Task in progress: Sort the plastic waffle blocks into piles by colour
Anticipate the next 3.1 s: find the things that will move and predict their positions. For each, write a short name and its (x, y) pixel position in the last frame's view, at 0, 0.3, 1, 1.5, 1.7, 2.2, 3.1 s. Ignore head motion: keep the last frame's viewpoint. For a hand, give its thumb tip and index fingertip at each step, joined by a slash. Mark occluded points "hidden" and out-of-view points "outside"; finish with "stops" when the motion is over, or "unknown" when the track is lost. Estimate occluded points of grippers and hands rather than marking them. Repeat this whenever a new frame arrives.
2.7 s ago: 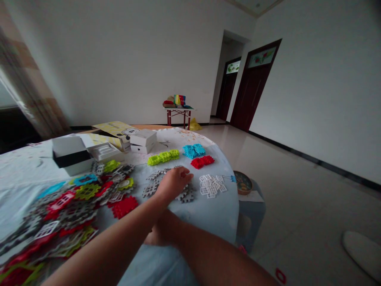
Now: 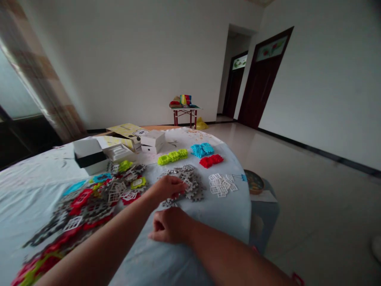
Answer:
small white lattice window: (187, 185) (215, 179) hidden hidden hidden hidden hidden
white arched window: (89, 275) (89, 275) (89, 275) (88, 277) (85, 279) (112, 192) (174, 164)
left hand: (190, 185)/(184, 192) (210, 175)/(208, 171) (117, 238)/(118, 235) outside/(101, 267) (84, 285)/(91, 270) (120, 198)/(117, 192) (181, 164)/(179, 161)

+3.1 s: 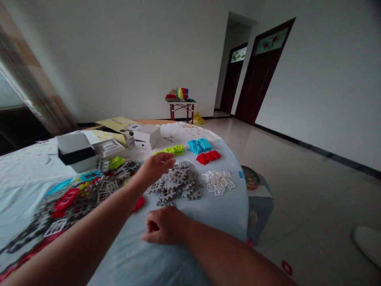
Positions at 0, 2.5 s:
left hand: (176, 161)/(174, 158) (14, 213)/(24, 213)
right hand: (142, 241)/(150, 232) (188, 166)/(183, 164)

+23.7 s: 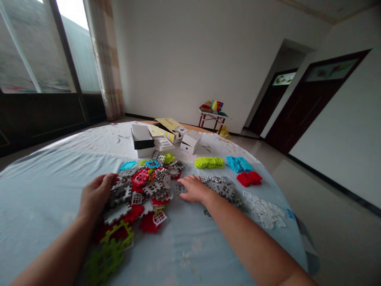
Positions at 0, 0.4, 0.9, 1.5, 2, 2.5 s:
grey square waffle block: (181, 188) (205, 177) hidden hidden hidden hidden
large lime green waffle panel: (104, 261) (104, 261) (104, 261) (136, 222) (147, 214) (147, 214)
left hand: (114, 175)/(117, 178) (110, 175)/(114, 177) (105, 176)/(110, 177) (100, 177)/(106, 178) (107, 177)/(111, 179) (108, 177)/(111, 179)
right hand: (181, 195)/(177, 182) (203, 184)/(201, 172) (130, 254)/(126, 226) (132, 237)/(130, 211) (158, 202)/(157, 188) (168, 206)/(166, 205)

